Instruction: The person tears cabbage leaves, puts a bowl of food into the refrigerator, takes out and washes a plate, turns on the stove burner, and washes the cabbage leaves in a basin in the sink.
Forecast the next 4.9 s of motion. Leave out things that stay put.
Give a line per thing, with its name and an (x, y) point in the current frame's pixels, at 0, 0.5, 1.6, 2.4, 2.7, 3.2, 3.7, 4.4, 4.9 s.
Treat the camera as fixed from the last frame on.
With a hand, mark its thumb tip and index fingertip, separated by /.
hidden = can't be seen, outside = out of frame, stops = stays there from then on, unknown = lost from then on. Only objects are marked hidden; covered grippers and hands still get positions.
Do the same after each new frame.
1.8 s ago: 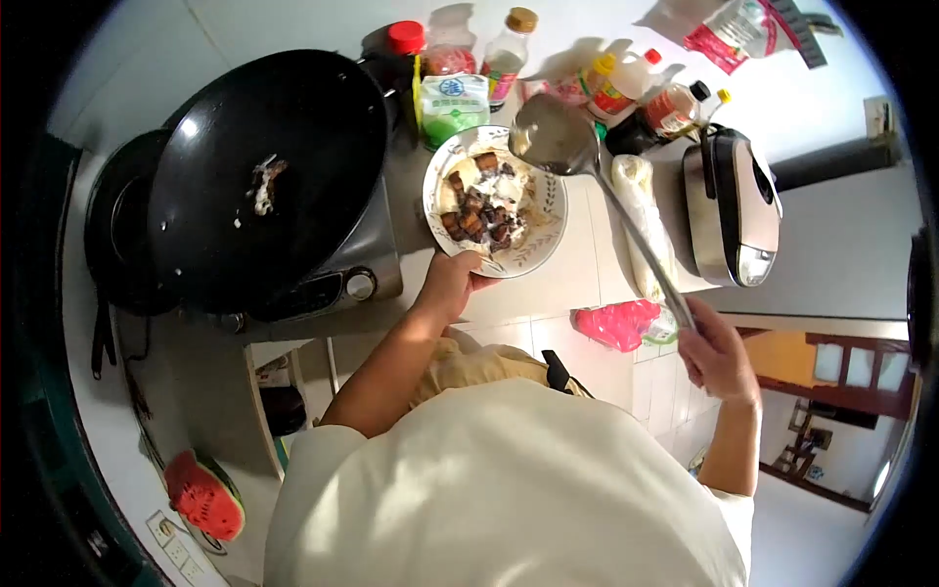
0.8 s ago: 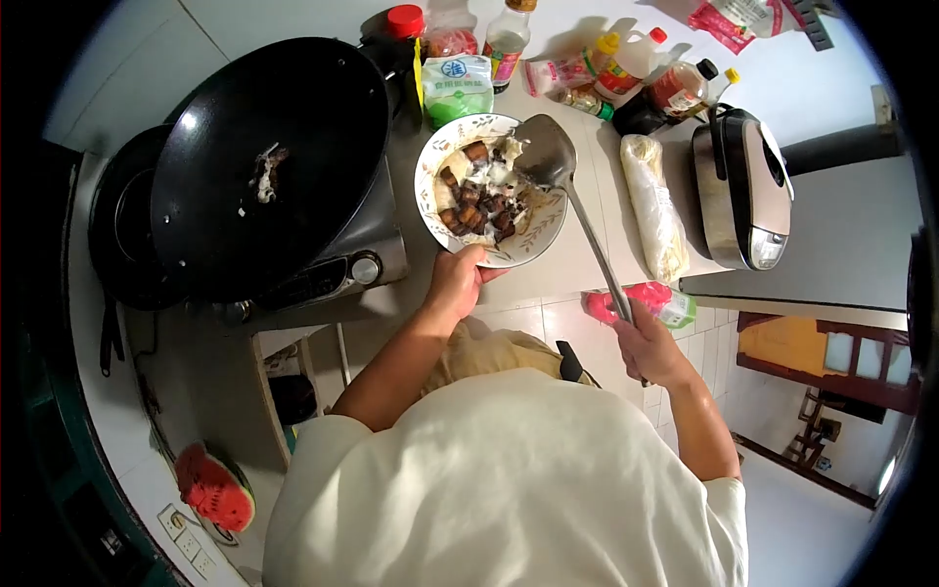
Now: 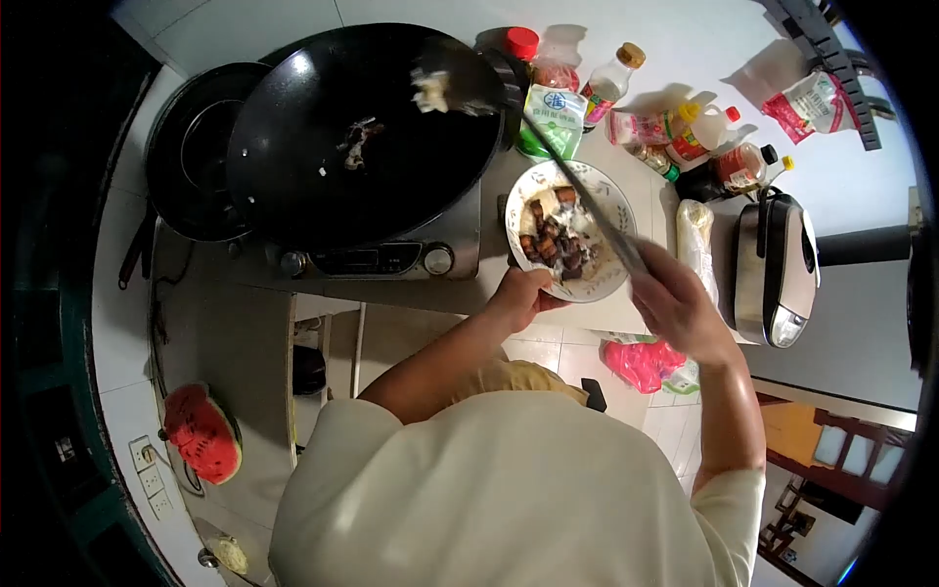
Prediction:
metal spatula with blue handle: (543, 144) (413, 186) hidden hidden hidden hidden hidden hidden hidden
patterned bowl of braised pork: (569, 230) (633, 291) (657, 387) (641, 381) (638, 384) (636, 373) (649, 368) (747, 420) (879, 374)
refrigerator door: hidden hidden (769, 357) (769, 357) (769, 357) (769, 357) (798, 407) (807, 511) (825, 512)
left hand: (553, 278)/(564, 269) (584, 318)/(595, 315) (606, 388)/(616, 368) (589, 345)/(602, 343) (586, 349)/(601, 346) (582, 339)/(600, 336) (591, 374)/(596, 358) (697, 406)/(697, 400) (861, 363)/(862, 358)
right hand: (639, 276)/(621, 252) (507, 253)/(505, 216) (580, 497)/(588, 491) (504, 499)/(513, 507) (680, 515)/(693, 521) (815, 441)/(832, 444) (831, 351)/(841, 364) (782, 539)/(784, 544) (778, 547)/(784, 546)

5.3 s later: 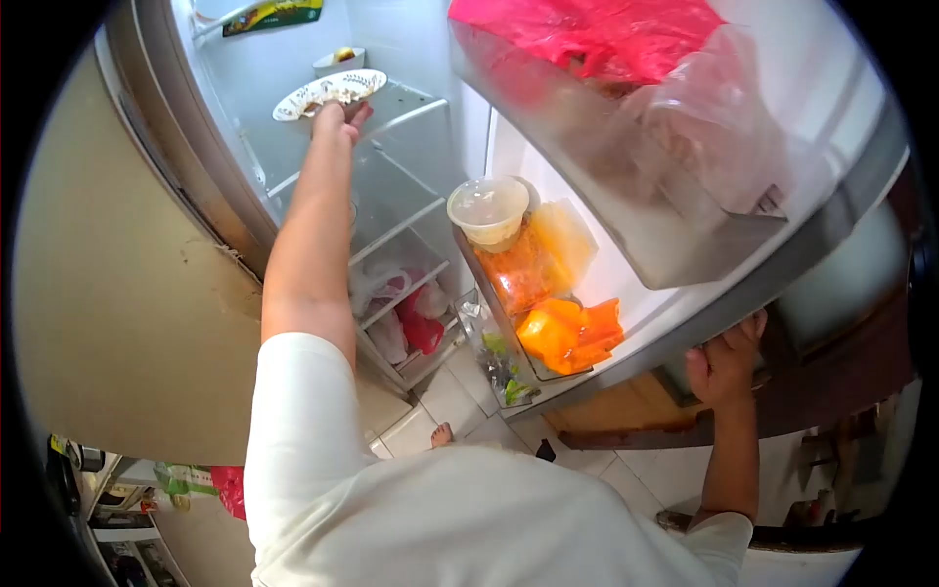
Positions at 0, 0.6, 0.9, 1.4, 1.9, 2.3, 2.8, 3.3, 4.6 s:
patterned bowl of braised pork: (330, 95) (355, 118) hidden hidden hidden hidden hidden hidden hidden
refrigerator door: (660, 242) (656, 286) (647, 348) outside hidden hidden hidden hidden hidden
left hand: (341, 104)/(343, 96) (471, 351)/(470, 343) (438, 511)/(435, 512) outside outside outside unknown
right hand: (691, 346)/(700, 320) (686, 356)/(696, 328) (657, 373)/(667, 368) outside outside outside unknown

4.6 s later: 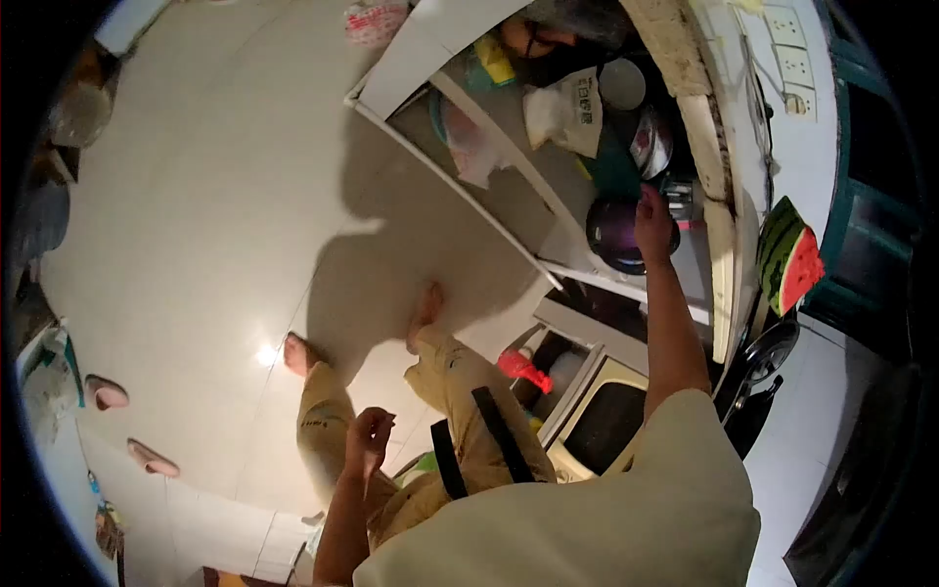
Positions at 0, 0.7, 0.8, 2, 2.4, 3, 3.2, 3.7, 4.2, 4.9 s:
white plate with pink flowers: hidden hidden hidden (619, 115) (632, 106) (638, 153) (574, 226) hidden hidden hidden
left hand: (388, 419)/(388, 418) (413, 361)/(410, 360) (414, 360)/(412, 358) (412, 356)/(413, 351) (408, 358)/(408, 354) (381, 392)/(382, 387) (370, 452)/(376, 439) unknown
right hand: (641, 199)/(642, 186) (630, 108)/(626, 106) (630, 109)/(627, 107) (642, 120)/(641, 119) (666, 123)/(648, 119) (657, 193)/(648, 178) (600, 285)/(589, 272) unknown

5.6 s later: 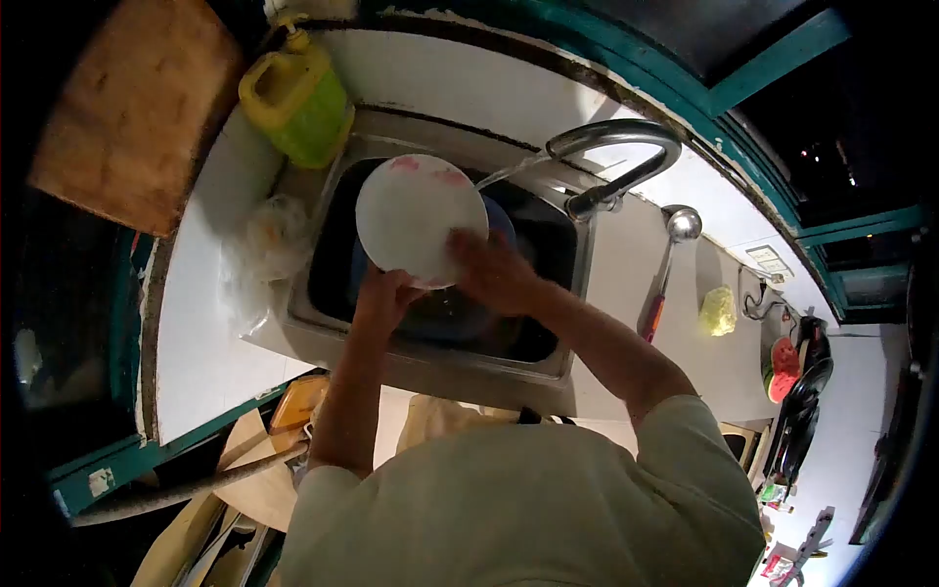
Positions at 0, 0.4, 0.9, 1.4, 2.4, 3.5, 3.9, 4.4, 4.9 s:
white plate with pink flowers: (421, 220) (426, 231) (372, 194) (445, 238) (421, 252) (647, 384) (753, 430) (790, 443) (810, 449)
left hand: (416, 295)/(410, 262) (394, 265)/(395, 253) (338, 241)/(333, 229) (409, 264)/(402, 257) (391, 274)/(389, 263) (628, 411)/(620, 389) (751, 434)/(747, 426) (795, 436)/(791, 431) (814, 445)/(811, 440)
right hand: (464, 287)/(454, 252) (419, 306)/(401, 288) (607, 240)/(628, 219) (624, 189)/(620, 177) (628, 186)/(620, 180) (656, 513)/(663, 502) (690, 518)/(698, 510) (743, 507)/(754, 503) (765, 492)/(777, 483)

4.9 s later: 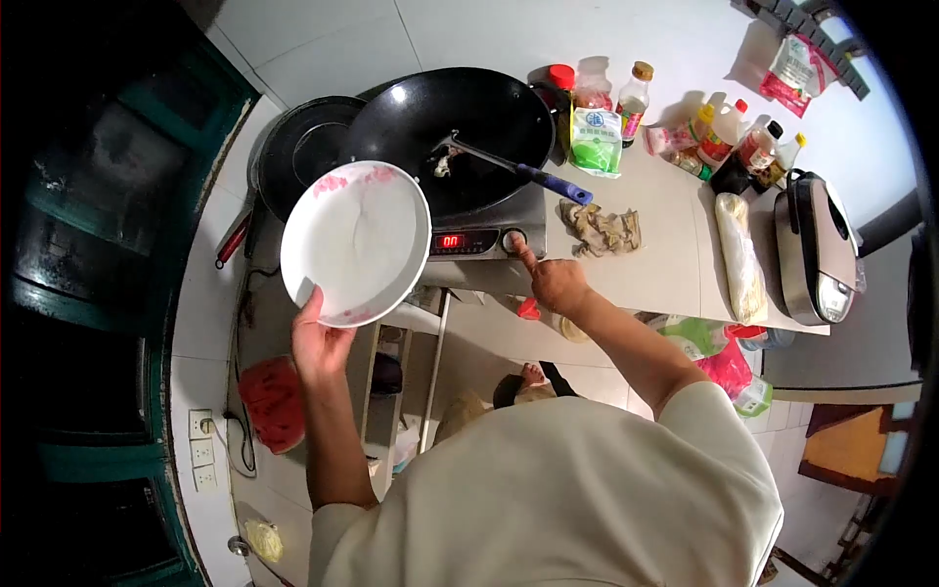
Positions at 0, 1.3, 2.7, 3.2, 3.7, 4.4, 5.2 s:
white plate with pink flowers: (355, 244) (342, 153) (390, 418) (353, 521) (317, 531) (310, 521) (303, 520)
left hand: (313, 286)/(325, 272) (316, 173)/(311, 161) (384, 460)/(388, 445) (361, 553)/(360, 541) (335, 554)/(328, 546) (322, 544)/(317, 537) (375, 578)/(374, 573)
right hand: (543, 277)/(522, 235) (559, 301)/(552, 266) (509, 251)/(511, 235) (506, 253)/(505, 228) (507, 243)/(516, 233) (500, 249)/(511, 239) (505, 387)/(502, 385)

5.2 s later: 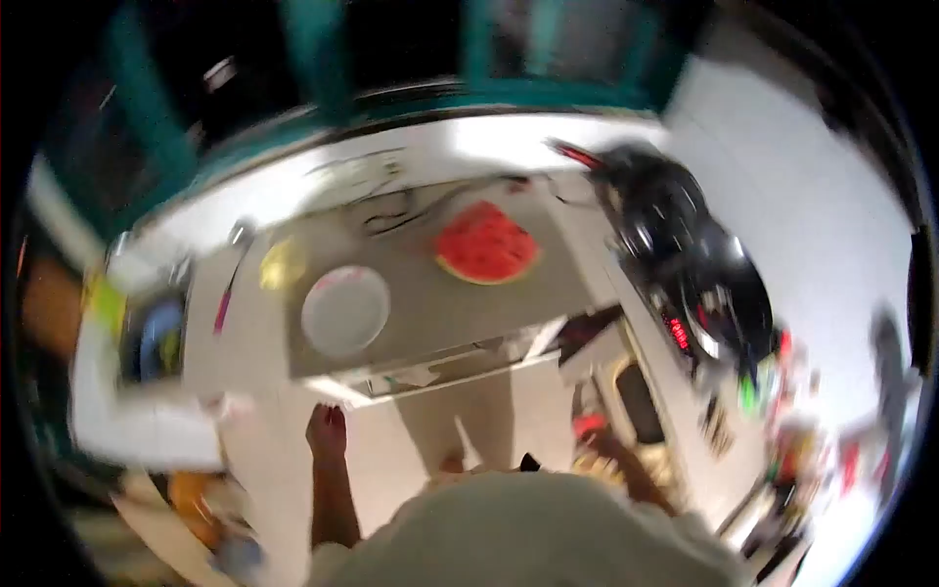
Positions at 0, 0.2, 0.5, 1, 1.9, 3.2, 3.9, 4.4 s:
loose cabbage leaves: (170, 349) (170, 349) (170, 349) hidden hidden (157, 351) (158, 350) (139, 340)
left hand: (321, 407)/(323, 403) (366, 464)/(360, 454) (387, 521)/(379, 512) (330, 565)/(326, 557) (199, 540)/(200, 536) (133, 392)/(137, 384) (146, 361)/(152, 361) (136, 333)/(141, 331)
right hand: (591, 432)/(588, 429) (561, 455)/(556, 455) (566, 459)/(560, 453) (479, 497)/(474, 488) (206, 455)/(204, 451) (166, 361)/(165, 354) (179, 369)/(182, 365) (147, 343)/(154, 341)

